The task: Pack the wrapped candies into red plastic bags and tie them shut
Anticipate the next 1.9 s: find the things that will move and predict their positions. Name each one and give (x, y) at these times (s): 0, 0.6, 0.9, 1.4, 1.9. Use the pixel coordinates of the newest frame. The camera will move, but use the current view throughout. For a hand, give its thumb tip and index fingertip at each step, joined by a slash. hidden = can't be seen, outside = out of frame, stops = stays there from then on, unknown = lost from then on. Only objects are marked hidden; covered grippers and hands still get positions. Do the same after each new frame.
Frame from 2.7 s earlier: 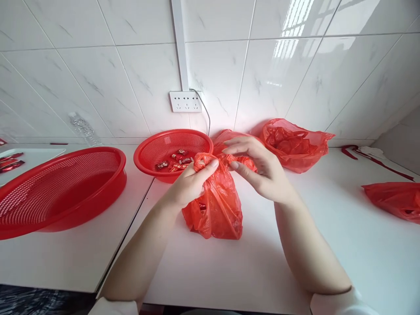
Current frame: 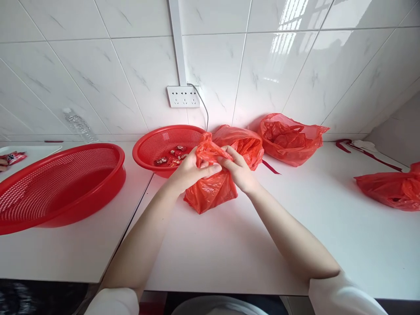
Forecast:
red plastic bag of candies: (210, 182) (212, 186) (203, 193) (211, 190) (217, 192)
left hand: (221, 165)/(217, 155) (213, 150)/(222, 177) (202, 144)/(216, 158) (201, 173)/(212, 174) (192, 172)/(192, 174)
right hand: (219, 160)/(220, 160) (219, 153)/(220, 152) (223, 176)/(223, 177) (218, 157)/(206, 153) (243, 162)/(236, 163)

